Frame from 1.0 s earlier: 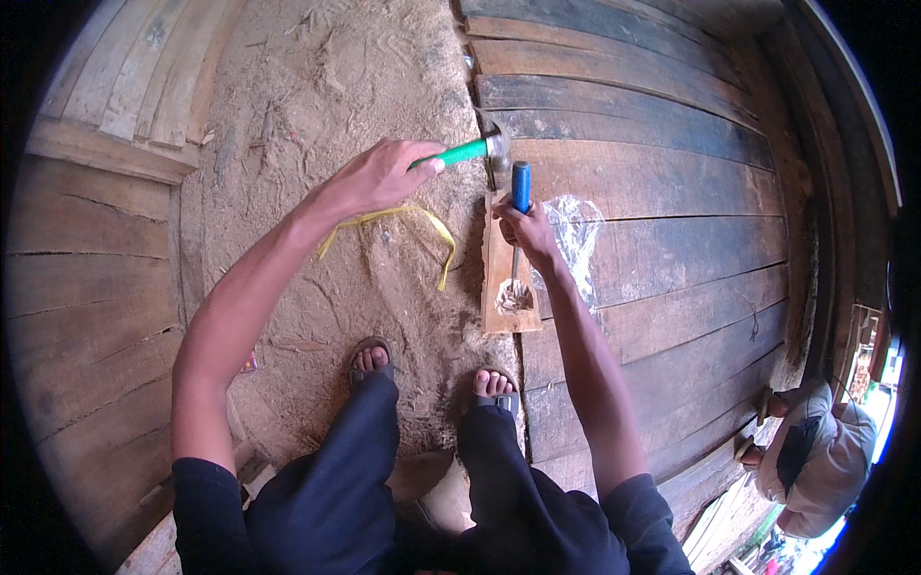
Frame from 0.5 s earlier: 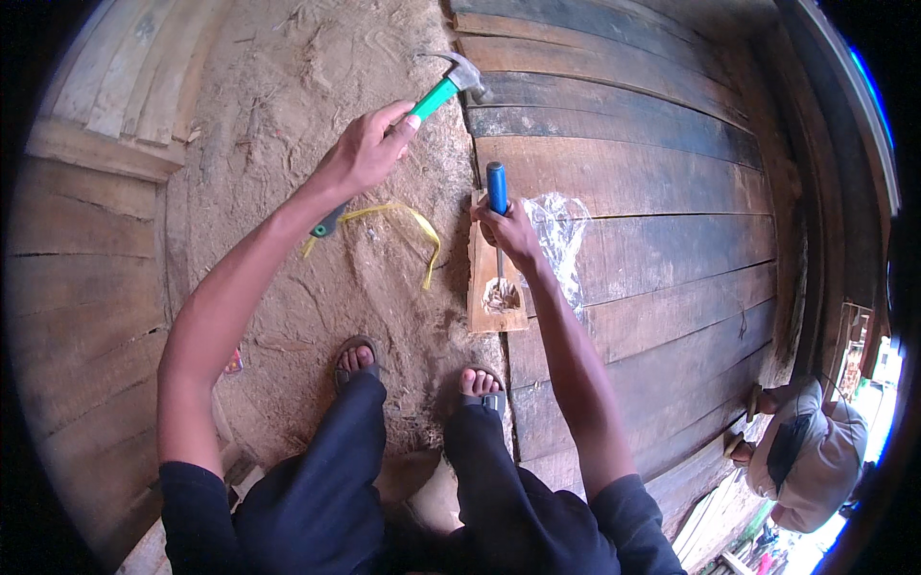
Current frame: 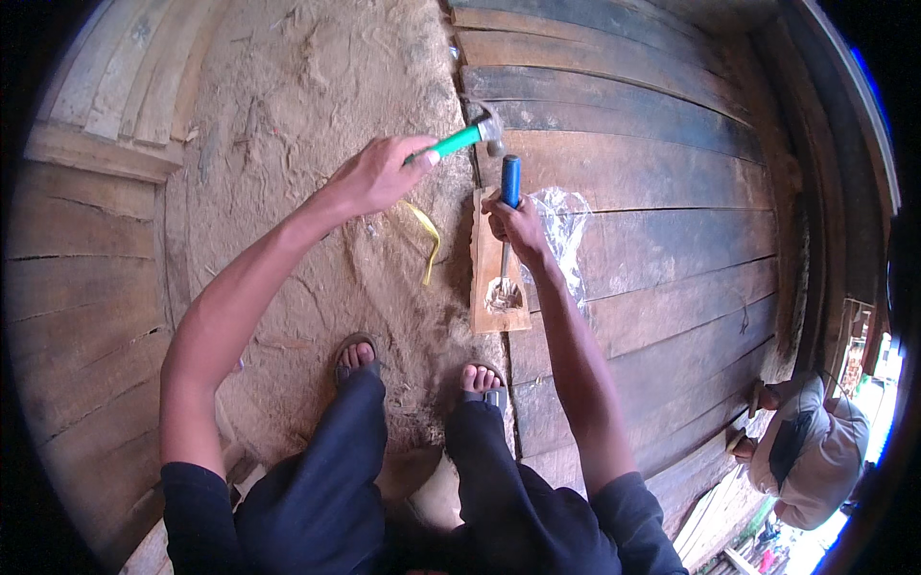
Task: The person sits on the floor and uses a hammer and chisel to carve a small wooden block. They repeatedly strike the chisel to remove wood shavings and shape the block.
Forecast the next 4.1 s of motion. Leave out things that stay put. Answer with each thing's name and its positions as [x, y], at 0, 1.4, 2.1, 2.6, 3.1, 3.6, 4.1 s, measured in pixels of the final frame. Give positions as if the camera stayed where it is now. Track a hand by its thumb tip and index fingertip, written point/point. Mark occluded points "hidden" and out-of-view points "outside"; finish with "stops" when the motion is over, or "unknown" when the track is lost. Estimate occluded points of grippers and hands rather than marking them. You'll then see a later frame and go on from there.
green-handled claw hammer: [422, 155] [428, 176] [412, 176] [415, 168] [373, 248] [356, 139] [384, 145]
blue-handled chisel: [509, 213] [518, 231] [505, 229] [502, 233] [491, 239] [748, 278] [719, 178]
left hand: [433, 152]/[432, 144] [436, 175]/[431, 157] [416, 181]/[415, 165] [422, 180]/[424, 177] [381, 256]/[383, 234] [357, 150]/[366, 138] [367, 147]/[363, 151]
right hand: [484, 205]/[488, 214] [493, 221]/[497, 232] [480, 222]/[484, 231] [478, 224]/[482, 234] [483, 243]/[484, 239] [723, 292]/[718, 310] [684, 220]/[701, 201]

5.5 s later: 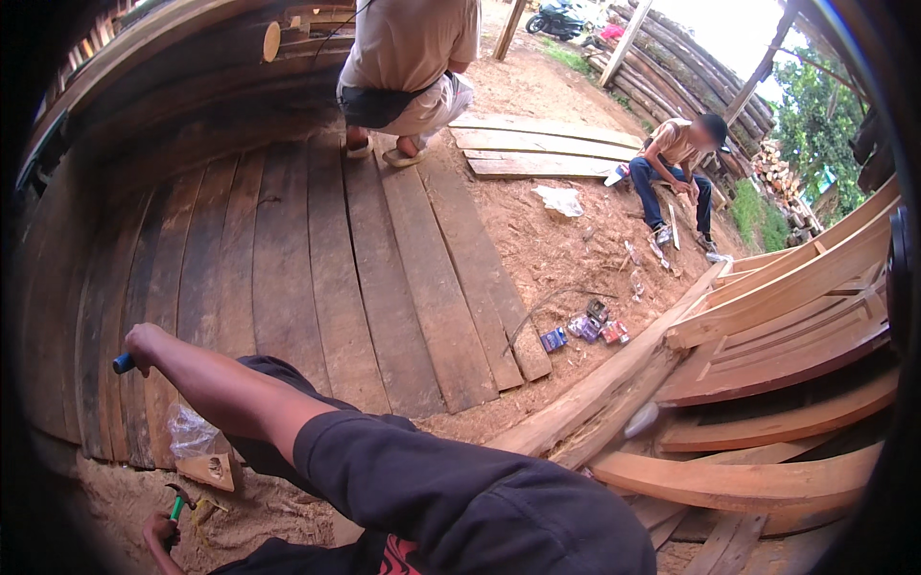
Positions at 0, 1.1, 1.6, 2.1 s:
green-handled claw hammer: [173, 517] [182, 517] [158, 468] [110, 426]
blue-handled chisel: [132, 358] [162, 353] [140, 367] [118, 404]
left hand: [173, 522]/[174, 526] [184, 527]/[188, 531] [159, 473]/[165, 482] [108, 421]/[103, 420]
right hand: [150, 378]/[144, 361] [172, 380]/[173, 374] [138, 384]/[140, 371] [104, 430]/[110, 420]

